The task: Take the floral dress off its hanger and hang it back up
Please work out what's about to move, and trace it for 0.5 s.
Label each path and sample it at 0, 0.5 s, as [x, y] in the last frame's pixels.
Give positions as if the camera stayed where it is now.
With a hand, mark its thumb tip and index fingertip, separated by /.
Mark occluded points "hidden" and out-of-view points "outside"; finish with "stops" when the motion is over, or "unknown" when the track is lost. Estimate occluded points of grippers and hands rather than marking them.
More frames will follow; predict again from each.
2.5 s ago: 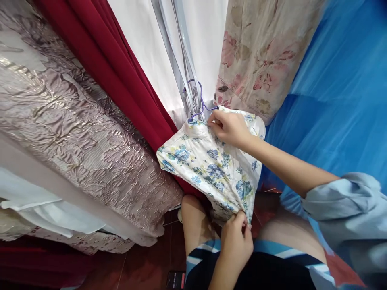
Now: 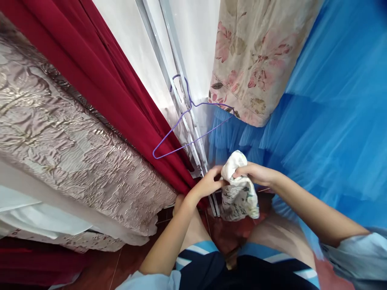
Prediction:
white dress with blue flowers: [238, 189] [222, 191]
left hand: [228, 183]/[233, 170] [190, 204]/[192, 204]

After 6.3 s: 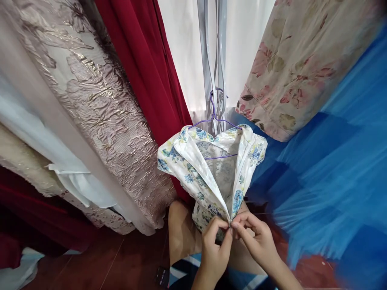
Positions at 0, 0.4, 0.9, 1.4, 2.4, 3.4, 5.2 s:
white dress with blue flowers: [210, 179] [215, 175] [219, 175] [216, 175] [222, 157] [212, 158] [230, 197]
left hand: [231, 231]/[232, 237] [227, 227]/[228, 231] [244, 235]/[244, 244] [236, 247]/[235, 251] [228, 136]/[229, 139] [228, 136]/[230, 140] [219, 175]/[217, 177]
right hand: [234, 226]/[233, 229] [230, 227]/[228, 226] [246, 188]/[245, 188] [230, 136]/[229, 135] [234, 148]/[235, 148] [227, 151]/[227, 154] [228, 224]/[231, 229]

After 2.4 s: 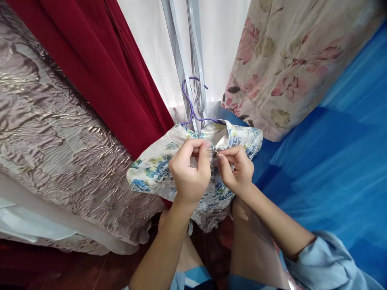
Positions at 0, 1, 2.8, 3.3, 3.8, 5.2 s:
white dress with blue flowers: [203, 173] [189, 175] [220, 207] [227, 251] outside [220, 267]
left hand: [208, 146]/[210, 149] [208, 146]/[211, 151] [204, 185]/[201, 189] [231, 205]/[239, 201] outside [139, 232]/[134, 238]
right hand: [219, 158]/[220, 157] [210, 161]/[210, 164] [218, 235]/[222, 239] [234, 210]/[224, 219] outside/[204, 267] [268, 233]/[254, 231]

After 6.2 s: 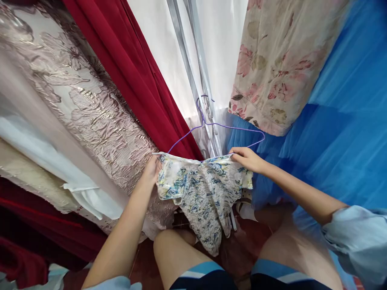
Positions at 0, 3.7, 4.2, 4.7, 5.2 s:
white dress with blue flowers: [204, 193] hidden hidden [216, 169] [215, 171]
purple wire hanger: [207, 141] hidden [220, 133] stops

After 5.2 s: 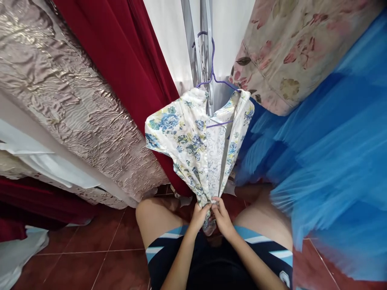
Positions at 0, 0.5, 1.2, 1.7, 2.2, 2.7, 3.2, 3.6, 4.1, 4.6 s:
white dress with blue flowers: [203, 149] [206, 150] [204, 137] [206, 133] [209, 133] [209, 134] [211, 138] [211, 134] [212, 135] [217, 132]
left hand: [211, 203]/[210, 197] [208, 202]/[209, 198] [206, 206]/[197, 196] [214, 211]/[215, 211] [215, 211]/[217, 210] [216, 209]/[217, 212] [217, 211]/[219, 216] [220, 211]/[223, 212] [204, 149]/[208, 142] [209, 99]/[207, 104]
right hand: [212, 206]/[212, 201] [214, 204]/[215, 208] [214, 208]/[215, 212] [217, 213]/[217, 217] [218, 208]/[219, 213] [218, 210]/[219, 214] [222, 151]/[221, 157] [218, 91]/[216, 107] [217, 104]/[215, 115] [212, 118]/[217, 124]

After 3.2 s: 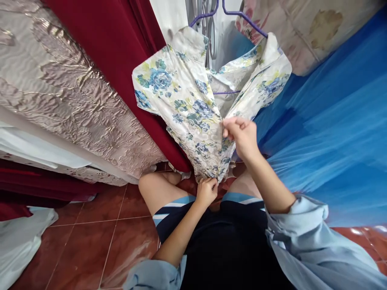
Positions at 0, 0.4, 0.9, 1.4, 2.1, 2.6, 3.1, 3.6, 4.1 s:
white dress with blue flowers: [209, 109] [210, 103] [214, 98] [221, 95] [229, 118] [238, 118] [240, 142] [224, 142] [204, 130]
left hand: [215, 185]/[216, 189] [217, 184]/[220, 185] [204, 119]/[208, 110] [213, 32]/[210, 45] [181, 113]/[179, 118] [239, 96]/[242, 94] [224, 133]/[230, 121] [182, 131]/[180, 138] [137, 71]/[146, 71]
right hand: [224, 123]/[222, 130] [225, 27]/[221, 56] [223, 46]/[219, 68] [213, 75]/[220, 85] [227, 143]/[228, 145] [222, 109]/[217, 98] [225, 143]/[229, 146] [253, 77]/[249, 78] [246, 83]/[242, 86]

